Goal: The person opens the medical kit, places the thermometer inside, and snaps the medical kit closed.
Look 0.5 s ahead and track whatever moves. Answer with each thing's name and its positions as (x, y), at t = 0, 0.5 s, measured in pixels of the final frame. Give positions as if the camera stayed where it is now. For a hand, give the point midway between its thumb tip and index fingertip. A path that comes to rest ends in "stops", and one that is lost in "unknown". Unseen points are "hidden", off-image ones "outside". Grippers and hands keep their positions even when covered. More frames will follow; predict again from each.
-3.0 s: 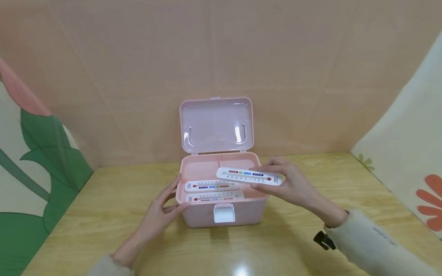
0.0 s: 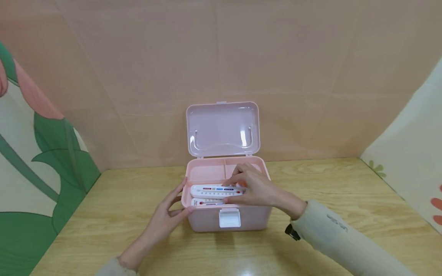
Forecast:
right hand: (232, 195) (240, 189)

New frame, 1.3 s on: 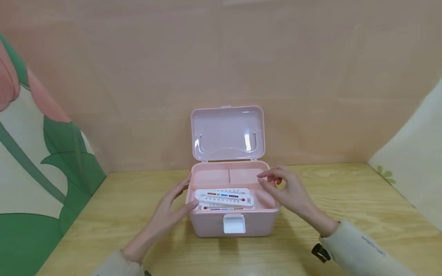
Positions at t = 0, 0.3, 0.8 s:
left hand: (201, 187) (199, 174) (198, 159)
right hand: (268, 181) (274, 172) (276, 160)

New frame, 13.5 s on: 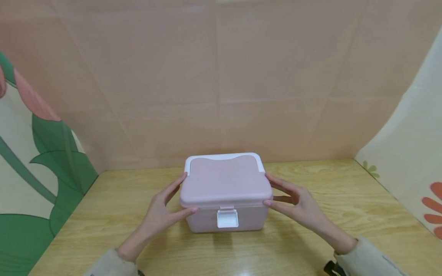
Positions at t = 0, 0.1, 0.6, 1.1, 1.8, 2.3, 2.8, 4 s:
right hand: (275, 189) (275, 189) (267, 201) (251, 220) (241, 226) (243, 226) (242, 225) (237, 215)

